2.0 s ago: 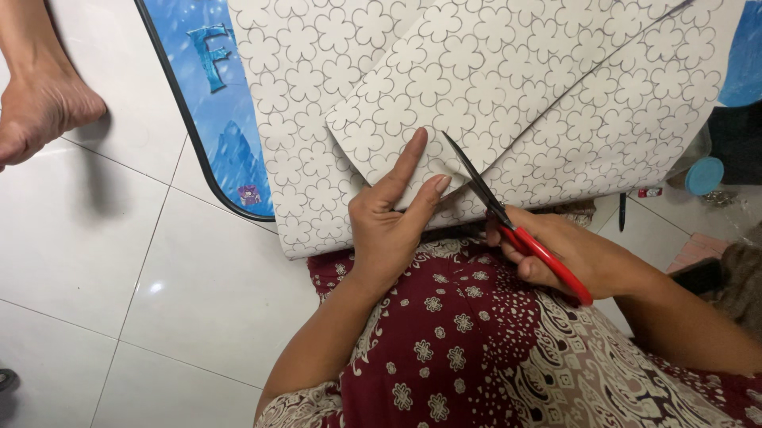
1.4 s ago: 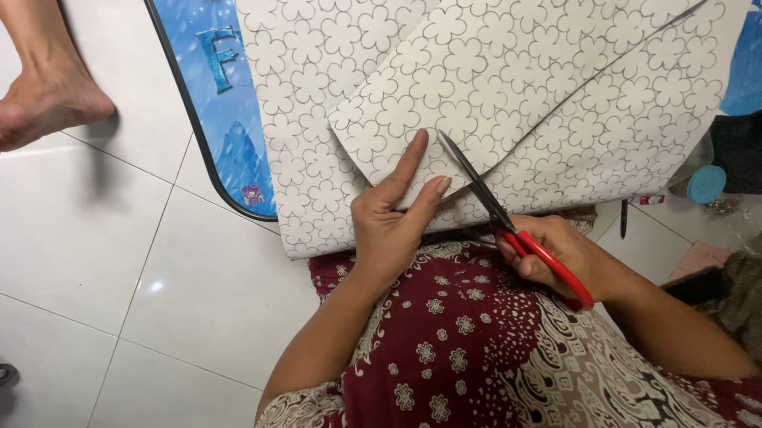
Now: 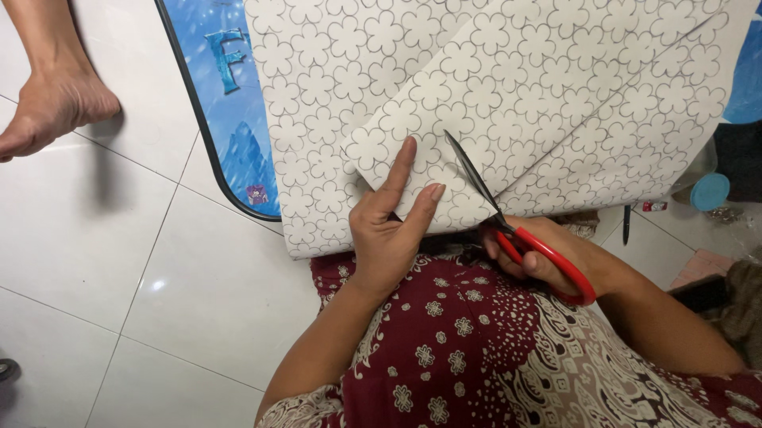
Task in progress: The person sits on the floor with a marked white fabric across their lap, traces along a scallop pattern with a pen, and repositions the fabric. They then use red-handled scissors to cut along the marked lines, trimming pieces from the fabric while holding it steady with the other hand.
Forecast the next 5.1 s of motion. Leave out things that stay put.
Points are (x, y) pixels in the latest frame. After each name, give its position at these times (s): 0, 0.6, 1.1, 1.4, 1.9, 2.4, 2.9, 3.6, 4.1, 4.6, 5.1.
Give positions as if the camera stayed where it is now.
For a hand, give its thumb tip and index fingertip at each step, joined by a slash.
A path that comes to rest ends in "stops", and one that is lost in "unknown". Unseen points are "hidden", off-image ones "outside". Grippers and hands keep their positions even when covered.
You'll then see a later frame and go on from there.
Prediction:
red-handled scissors: (510, 229) (507, 232) (503, 228) (505, 230) (493, 223) (493, 223) (494, 223) (482, 214) (476, 200) (476, 202) (480, 206)
long flower-marked fabric strip: (512, 101) (509, 106) (507, 106) (509, 104) (513, 109) (515, 109) (513, 110) (516, 113) (523, 106) (528, 106) (542, 101)
left hand: (439, 191)/(411, 141) (436, 191)/(408, 142) (431, 184)/(402, 135) (420, 166)/(382, 115) (432, 182)/(395, 132) (432, 182)/(394, 132) (427, 180)/(393, 132) (437, 194)/(407, 145) (447, 203)/(412, 149) (436, 207)/(398, 150) (423, 208)/(394, 150)
right hand: (529, 254)/(498, 258) (525, 262)/(514, 267) (520, 259)/(524, 266) (522, 260)/(510, 265) (507, 250)/(473, 247) (512, 257)/(464, 240) (510, 257)/(486, 252) (507, 249)/(455, 235) (511, 246)/(450, 201) (517, 243)/(482, 245) (515, 244)/(489, 242)

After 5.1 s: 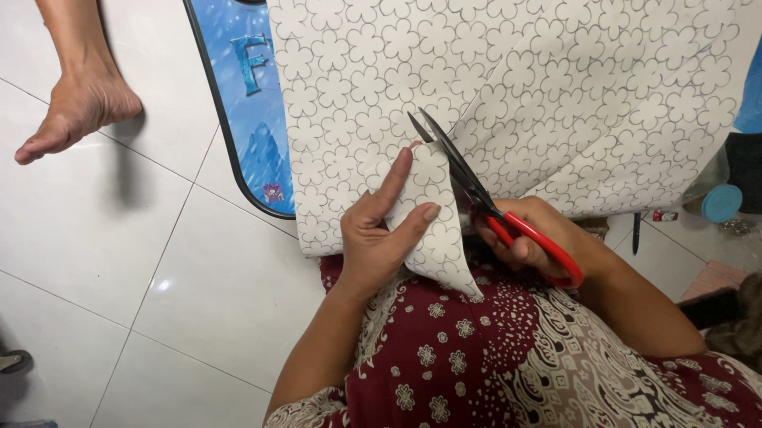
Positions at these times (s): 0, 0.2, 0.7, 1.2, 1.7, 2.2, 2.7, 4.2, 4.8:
red-handled scissors: (491, 209) (490, 209) (525, 219) (573, 203) (608, 274) (567, 247) (565, 247) (553, 239) (541, 225)
long flower-marked fabric strip: (554, 109) (554, 105) (571, 101) (571, 101) (585, 89) (555, 120) (550, 121) (558, 125) (566, 127)
flower-marked fabric piece: (431, 216) (424, 216) (335, 107) (335, 88) stops
left hand: (435, 210)/(408, 153) (428, 208)/(406, 154) (362, 100)/(242, 32) (496, 201)/(453, 118) (530, 189)/(510, 134) (512, 212)/(497, 152) (500, 213)/(491, 162) (483, 192)/(460, 138) (488, 204)/(460, 149)
right hand: (524, 247)/(498, 246) (514, 247)/(503, 248) (562, 262)/(527, 258) (599, 227)/(558, 246) (639, 310)/(580, 293) (590, 284)/(539, 264) (594, 281)/(544, 272) (574, 263)/(536, 270) (573, 250)/(529, 269)

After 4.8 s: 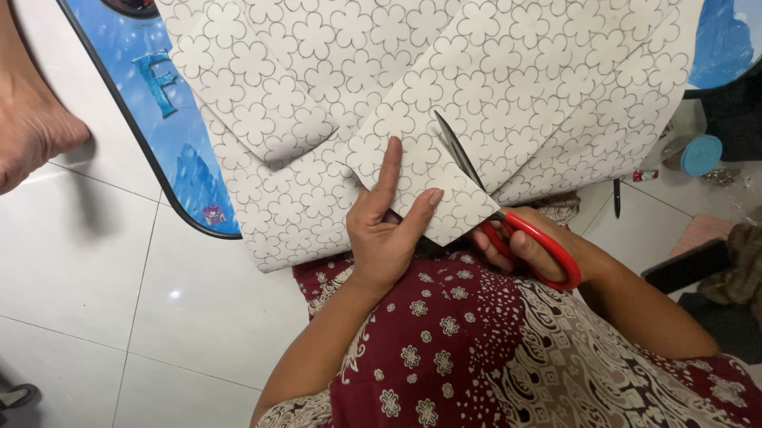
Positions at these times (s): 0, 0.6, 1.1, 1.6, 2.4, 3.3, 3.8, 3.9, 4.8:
red-handled scissors: (497, 210) (498, 211) (498, 216) (495, 215) (478, 204) (475, 198) (475, 199) (474, 199) (466, 185)
long flower-marked fabric strip: (500, 107) (501, 100) (512, 103) (511, 102) (520, 103) (519, 97) (526, 90) (527, 89) (516, 74)
flower-marked fabric piece: hidden hidden hidden hidden hidden hidden (423, 227) (421, 227) (411, 208)
left hand: (437, 195)/(399, 141) (428, 194)/(390, 142) (432, 182)/(402, 130) (430, 188)/(400, 135) (431, 197)/(410, 147) (422, 205)/(398, 151) (408, 208)/(387, 151) (406, 209)/(386, 151) (399, 200)/(371, 139)
right hand: (525, 236)/(493, 255) (516, 239)/(510, 252) (518, 244)/(475, 237) (511, 244)/(477, 238) (500, 236)/(449, 203) (504, 230)/(452, 219) (494, 232)/(483, 233) (491, 234)/(480, 232) (499, 217)/(487, 230)

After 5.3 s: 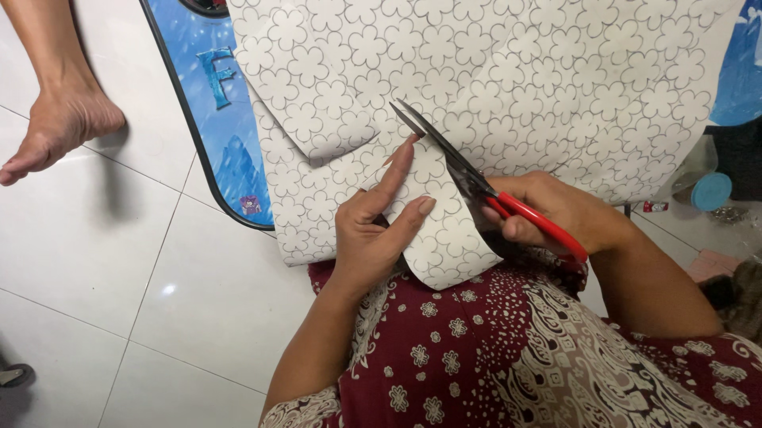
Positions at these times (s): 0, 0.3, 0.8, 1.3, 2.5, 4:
red-handled scissors: (491, 194) (517, 187) (596, 220) (580, 223) (539, 235) (521, 222)
long flower-marked fabric strip: (548, 95) (549, 107) (549, 107) (576, 108) (510, 106) (531, 114)
flower-marked fabric piece: (438, 221) (402, 186) (327, 106) stops
left hand: (429, 205)/(410, 148) (384, 162)/(341, 104) (469, 210)/(419, 150) (542, 231)/(526, 154) (478, 184)/(455, 120) (473, 195)/(446, 134)
right hand: (508, 231)/(502, 228) (547, 221)/(519, 229) (620, 246)/(584, 259) (596, 251)/(569, 260) (562, 272)/(538, 266) (554, 254)/(497, 258)

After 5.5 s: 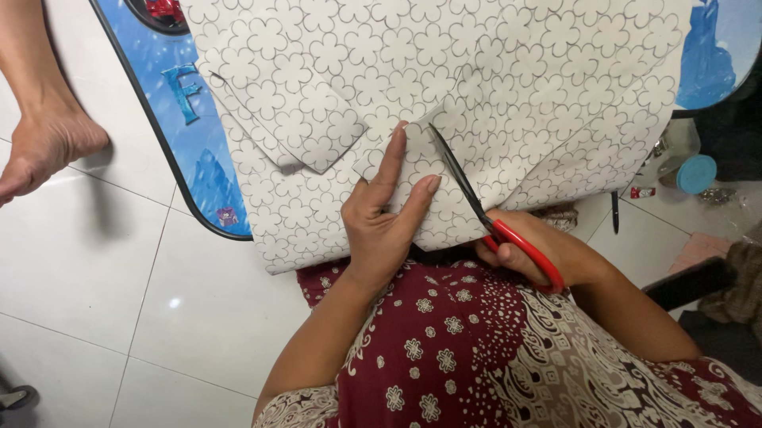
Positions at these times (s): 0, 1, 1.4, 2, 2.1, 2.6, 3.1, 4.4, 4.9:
red-handled scissors: (488, 222) (485, 220) (475, 213) (473, 207) (474, 206) (472, 206) (469, 209) (531, 214) (545, 254)
long flower-marked fabric strip: (506, 117) (506, 115) (518, 118) (521, 115) (521, 115) (525, 108) (520, 103) (533, 103) (494, 89)
flower-marked fabric piece: hidden hidden hidden hidden hidden hidden (411, 212) (329, 155) (329, 155)
left hand: (436, 184)/(402, 133) (419, 172)/(400, 130) (428, 189)/(401, 143) (432, 195)/(404, 148) (433, 196)/(404, 149) (422, 201)/(396, 151) (410, 203)/(388, 154) (483, 220)/(465, 162) (453, 159)/(440, 117)
right hand: (503, 252)/(487, 253) (500, 251)/(484, 253) (498, 246)/(468, 257) (503, 244)/(457, 233) (497, 243)/(459, 230) (508, 244)/(461, 242) (499, 244)/(474, 247) (544, 242)/(523, 250) (572, 292)/(523, 271)

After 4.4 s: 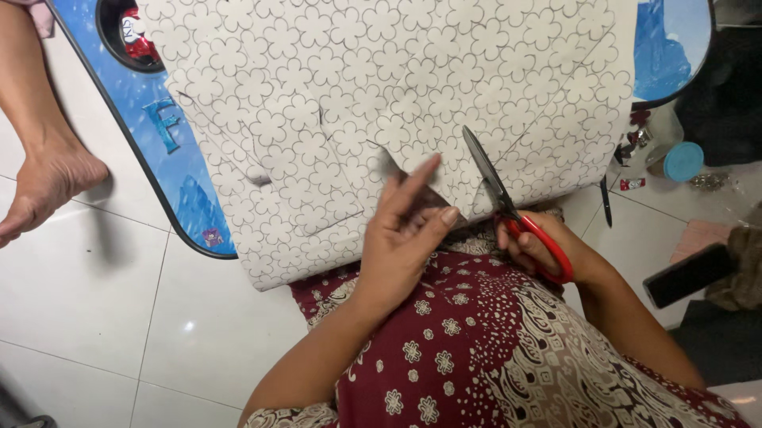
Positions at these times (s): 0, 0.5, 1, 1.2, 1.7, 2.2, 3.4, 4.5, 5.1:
red-handled scissors: (510, 212) (525, 250) (481, 230) (484, 231) (487, 235) (485, 233) (481, 231) (478, 228) (470, 222)
long flower-marked fabric strip: (488, 105) (450, 94) (438, 115) (439, 115) (441, 116) (446, 119) (475, 129) (489, 131) (497, 134)
left hand: (452, 221)/(433, 166) (418, 164)/(403, 125) (418, 190)/(391, 139) (419, 189)/(391, 137) (418, 188)/(390, 137) (414, 180)/(387, 131) (419, 189)/(385, 138) (426, 193)/(389, 142) (422, 188)/(403, 148)
right hand: (523, 239)/(507, 248) (549, 286)/(508, 269) (495, 267)/(470, 254) (498, 269)/(483, 258) (498, 269)/(500, 267) (501, 270)/(487, 265) (491, 263)/(491, 267) (488, 255)/(480, 262) (484, 256)/(458, 250)

